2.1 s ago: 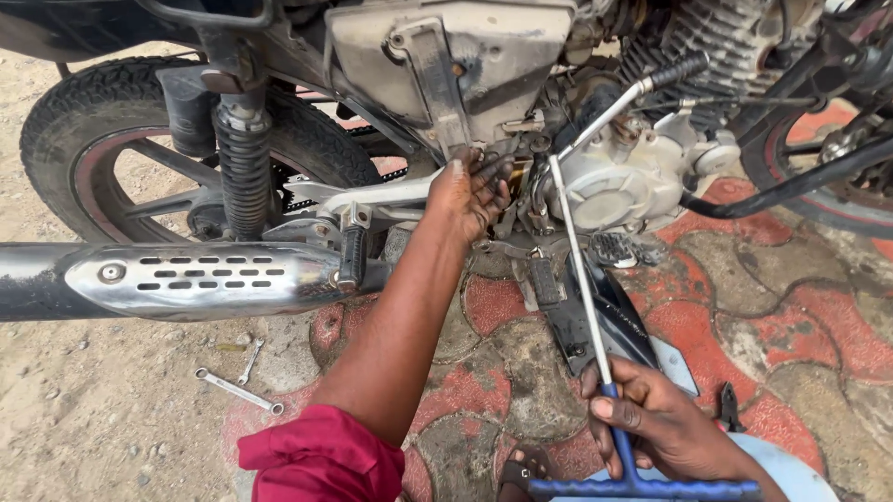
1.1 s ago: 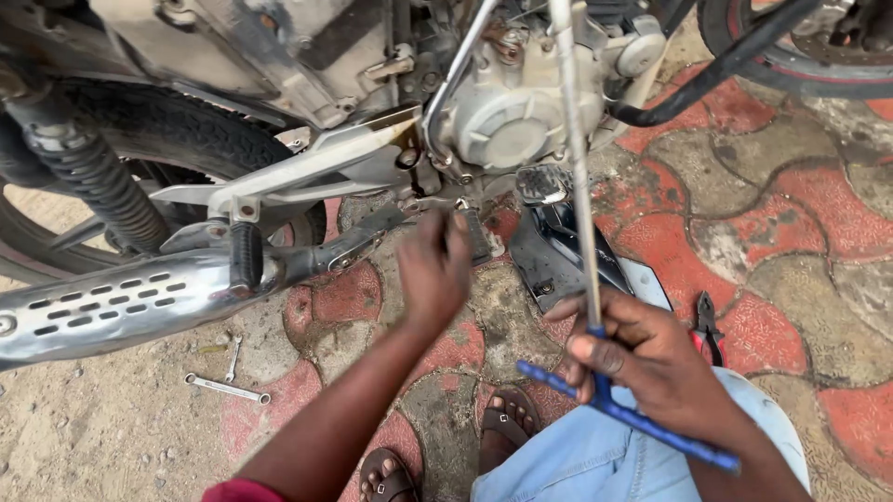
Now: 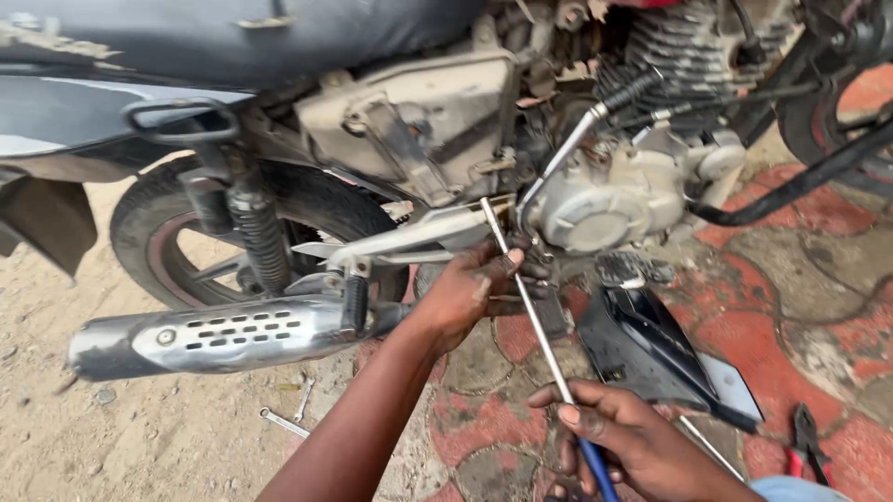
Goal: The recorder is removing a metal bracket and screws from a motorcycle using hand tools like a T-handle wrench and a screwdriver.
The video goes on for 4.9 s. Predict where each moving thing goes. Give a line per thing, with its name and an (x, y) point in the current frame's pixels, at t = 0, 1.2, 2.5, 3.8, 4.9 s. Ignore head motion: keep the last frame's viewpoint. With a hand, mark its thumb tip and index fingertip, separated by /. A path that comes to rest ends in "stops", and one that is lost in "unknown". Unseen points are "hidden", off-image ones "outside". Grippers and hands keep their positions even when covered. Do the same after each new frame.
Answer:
blue T-handle wrench: (553, 365) (468, 327) (456, 366) (449, 371) (442, 379)
left hand: (521, 262)/(528, 257) (441, 220)/(451, 225) (440, 263)/(455, 279) (435, 248)/(452, 260) (422, 242)/(441, 255)
right hand: (575, 406)/(547, 390) (467, 380)/(429, 347) (446, 403)/(445, 405) (446, 436)/(431, 433) (437, 446)/(430, 440)

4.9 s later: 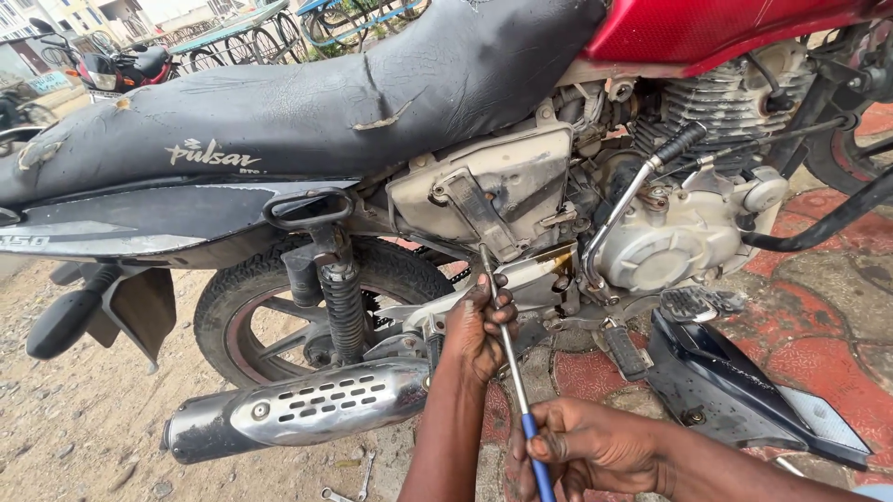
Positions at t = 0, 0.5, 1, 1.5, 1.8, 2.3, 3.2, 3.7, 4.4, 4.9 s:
blue T-handle wrench: (519, 388) (526, 395) (525, 390) (507, 376) (518, 375) (641, 334) (609, 359) (533, 355) (512, 307) (473, 305)
left hand: (480, 273)/(498, 282) (479, 272)/(501, 274) (485, 261)/(495, 271) (473, 249)/(484, 261) (472, 247)/(482, 257) (451, 338)/(460, 349) (546, 422)/(558, 422) (479, 209)/(491, 223) (442, 210)/(468, 208) (452, 229)/(469, 241)
right hand: (532, 441)/(519, 444) (539, 441)/(529, 446) (539, 439)/(523, 434) (520, 409)/(500, 405) (511, 399)/(510, 398) (649, 394)/(652, 390) (611, 392)/(608, 405) (599, 441)/(543, 390) (533, 375)/(481, 337) (474, 351)/(461, 351)

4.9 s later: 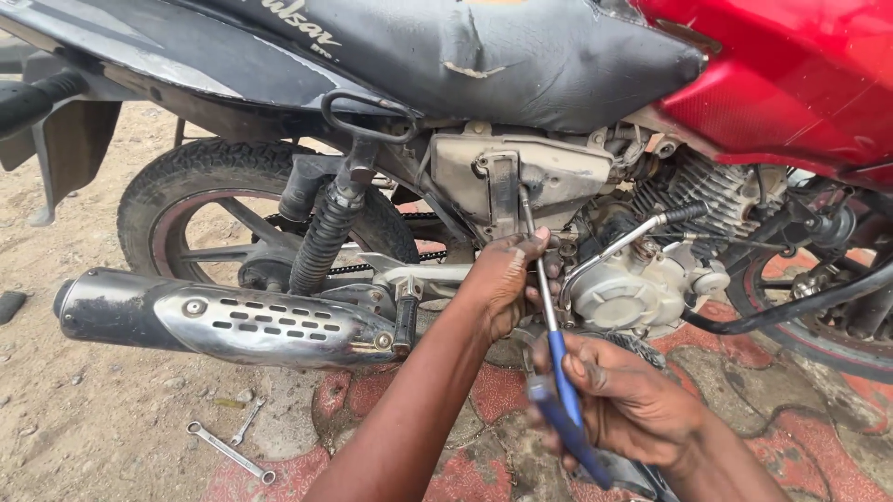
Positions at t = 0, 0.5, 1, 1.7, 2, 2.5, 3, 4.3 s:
blue T-handle wrench: (550, 310) (563, 318) (550, 332) (559, 332) (568, 331) (574, 337) (589, 328) (662, 423)
left hand: (542, 230)/(549, 247) (533, 224)/(551, 231) (522, 226)/(543, 230) (521, 219)/(539, 217) (524, 222)/(540, 217) (527, 217)/(525, 213) (515, 195)/(506, 204) (508, 184)/(494, 181)
right hand: (568, 356)/(529, 349) (585, 349)/(546, 351) (559, 366)/(527, 371) (568, 362)/(528, 362) (574, 350)/(534, 357) (572, 353)/(538, 356) (553, 328)/(550, 358) (643, 419)/(637, 436)

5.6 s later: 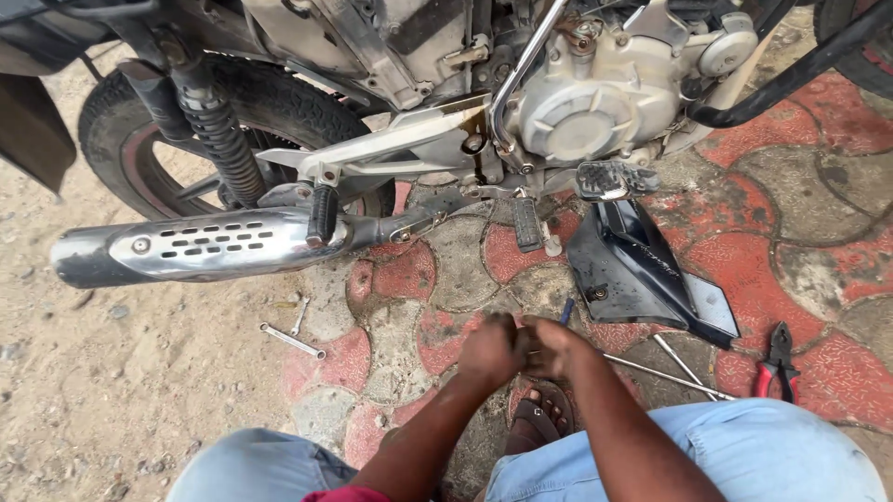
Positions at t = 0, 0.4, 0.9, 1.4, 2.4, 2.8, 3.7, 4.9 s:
long grey metal bracket: (374, 50) (374, 50) (374, 50) (374, 50) (374, 28) (383, 27) (382, 27) (395, 42)
left hand: (518, 324)/(507, 328) (490, 331)/(484, 303) (402, 341)/(404, 316) (439, 283)/(439, 227) (303, 31)/outside (305, 40)/outside (299, 45)/outside outside
right hand: (531, 315)/(522, 332) (544, 331)/(537, 330) (551, 325)/(548, 322) (452, 217)/(415, 220) (379, 107)/(411, 65) (385, 101)/(418, 71) (382, 104)/(420, 77) (418, 84)/(428, 76)

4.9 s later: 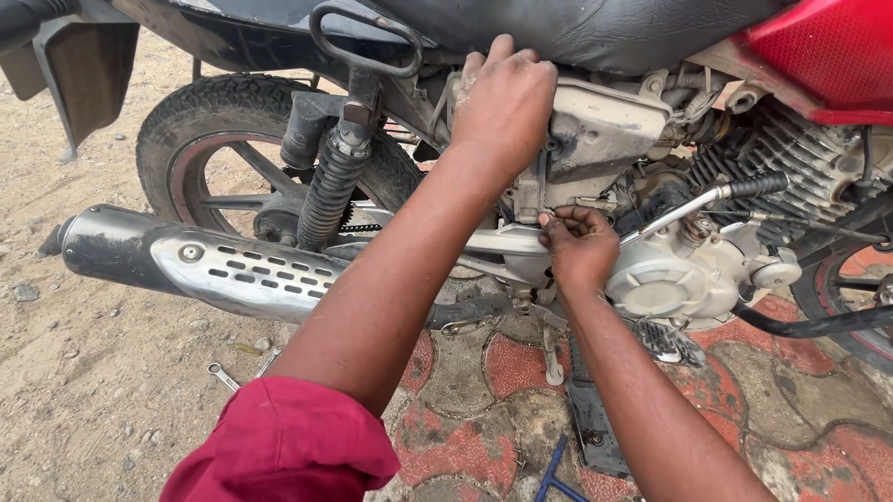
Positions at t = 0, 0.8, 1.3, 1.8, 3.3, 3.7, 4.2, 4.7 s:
long grey metal bracket: (530, 174) (516, 170) (515, 163) (520, 188) (497, 266) (496, 337) (544, 398) (533, 402)
left hand: (531, 100)/(537, 93) (513, 110)/(517, 86) (518, 119)/(503, 106) (449, 156)/(442, 120) (409, 216)/(401, 205) (437, 298)/(438, 254) (435, 313)/(450, 276) (442, 315)/(447, 282)
right hand: (545, 217)/(555, 214) (543, 219)/(554, 217) (548, 222)/(557, 213) (565, 251)/(580, 252) (528, 321)/(530, 321) (559, 385)/(560, 382) (553, 432)/(557, 424) (534, 444)/(552, 411)

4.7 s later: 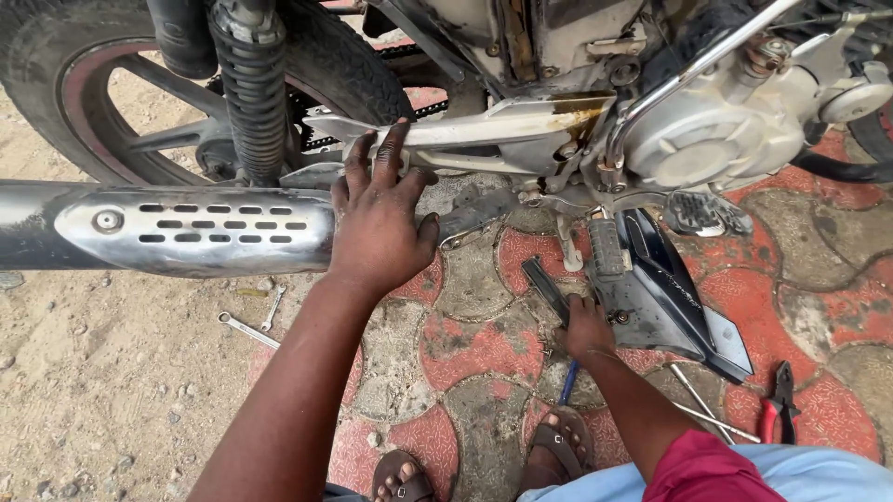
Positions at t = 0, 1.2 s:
long grey metal bracket: (550, 293) (533, 322)
left hand: (428, 228)/(426, 186) (505, 306)/(501, 280)
right hand: (556, 334)/(571, 299) (549, 354)/(556, 325)

